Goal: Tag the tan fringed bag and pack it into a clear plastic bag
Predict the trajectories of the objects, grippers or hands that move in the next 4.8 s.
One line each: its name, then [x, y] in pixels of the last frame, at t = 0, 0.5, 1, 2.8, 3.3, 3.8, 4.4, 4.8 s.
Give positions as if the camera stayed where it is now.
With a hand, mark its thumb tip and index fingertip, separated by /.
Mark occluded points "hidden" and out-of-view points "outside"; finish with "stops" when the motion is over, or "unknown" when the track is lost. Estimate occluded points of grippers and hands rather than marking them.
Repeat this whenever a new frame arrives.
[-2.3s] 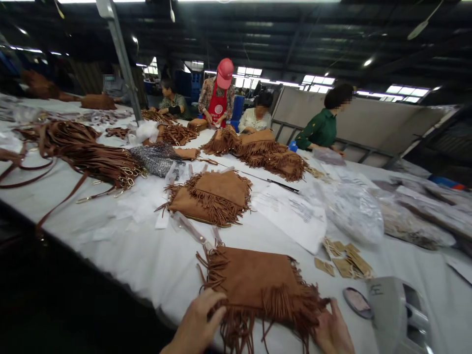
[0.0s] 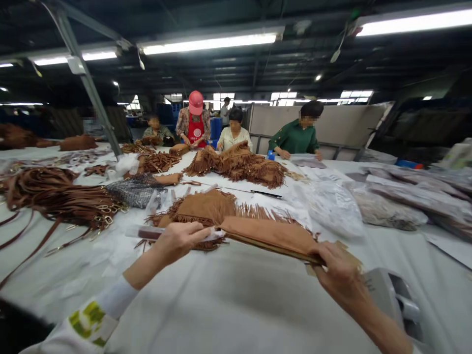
tan fringed suede bag: [267, 237] [255, 295] [257, 296] stops
kraft paper hang tag with string: hidden hidden hidden [319, 271] [261, 318] [250, 347] stops
left hand: [199, 238]/[208, 236] [179, 331]/[197, 320] [210, 306]/[203, 313] unknown
right hand: [312, 260]/[305, 257] [299, 341]/[290, 335] outside/[294, 349] [312, 263]/[308, 265] [262, 303]/[260, 310] [252, 340]/[245, 319] [231, 297]/[230, 306] [233, 296]/[231, 302]

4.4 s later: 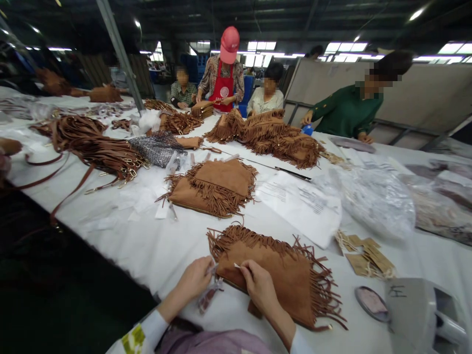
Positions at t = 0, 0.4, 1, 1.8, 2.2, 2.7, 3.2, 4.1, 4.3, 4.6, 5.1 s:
tan fringed suede bag: [271, 276] [272, 274] [270, 270] [267, 269] [268, 267] [269, 268] [270, 270] [267, 272] [266, 272] stops
kraft paper hang tag with string: [254, 309] [256, 310] [252, 294] [228, 279] [228, 276] [228, 277] [228, 278] [227, 293] stops
left hand: [208, 272]/[212, 266] [218, 257]/[218, 265] [215, 248]/[211, 252] [214, 253]/[210, 256] [212, 258]/[213, 262] [211, 242]/[212, 248] [217, 262]/[210, 262] [214, 260]/[209, 269] [212, 266]/[206, 271] [213, 269]/[211, 274] [210, 262]/[210, 272]
right hand: [243, 266]/[241, 273] [245, 265]/[243, 269] [233, 254]/[233, 263] [227, 239]/[225, 246] [228, 242]/[227, 248] [229, 244]/[228, 251] [226, 251]/[224, 257] [219, 259]/[218, 263] [219, 259]/[217, 263] [219, 258]/[217, 264] [220, 265]/[220, 271]

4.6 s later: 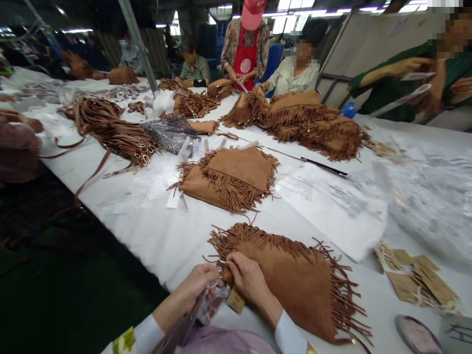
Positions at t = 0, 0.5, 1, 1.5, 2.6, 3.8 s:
kraft paper hang tag with string: [236, 300] [235, 298] [235, 298] [233, 299] [228, 283] [229, 284]
left hand: [222, 272]/[219, 275] [219, 263]/[219, 274] [220, 277]/[222, 273] [223, 279]/[222, 281] [226, 242]/[222, 249] [223, 256]/[222, 262]
right hand: [229, 261]/[227, 266] [230, 268]/[230, 276] [227, 271]/[225, 277] [223, 271]/[221, 279] [223, 257]/[222, 263] [228, 255]/[228, 262]

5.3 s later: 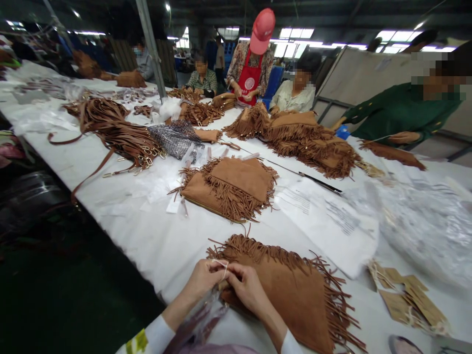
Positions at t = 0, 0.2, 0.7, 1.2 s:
kraft paper hang tag with string: [223, 281] [224, 281] [218, 277] [190, 273]
left hand: [230, 272]/[230, 271] [228, 274]/[234, 274] [215, 266]/[214, 262] [186, 267]/[184, 258]
right hand: [225, 272]/[219, 272] [226, 271]/[221, 270] [231, 270]/[227, 274] [288, 312]/[284, 306]

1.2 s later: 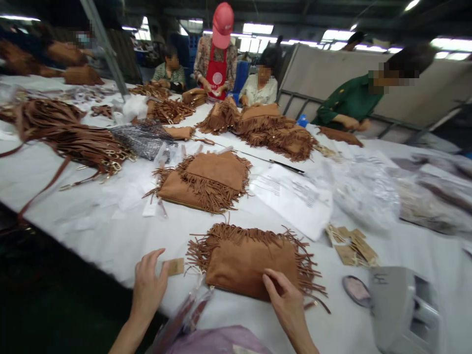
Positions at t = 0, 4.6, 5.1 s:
tan fringed suede bag: [251, 265] [289, 339] [294, 282]
right hand: [264, 277]/[262, 274] outside/[352, 335] [334, 277]/[328, 262]

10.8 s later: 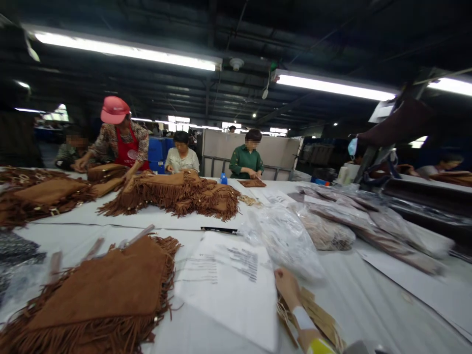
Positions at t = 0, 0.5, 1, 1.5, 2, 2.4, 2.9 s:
small clear plastic bag: hidden [275, 257] outside outside hidden hidden outside
right hand: [277, 268]/[278, 276] [281, 261]/[281, 257] outside unknown

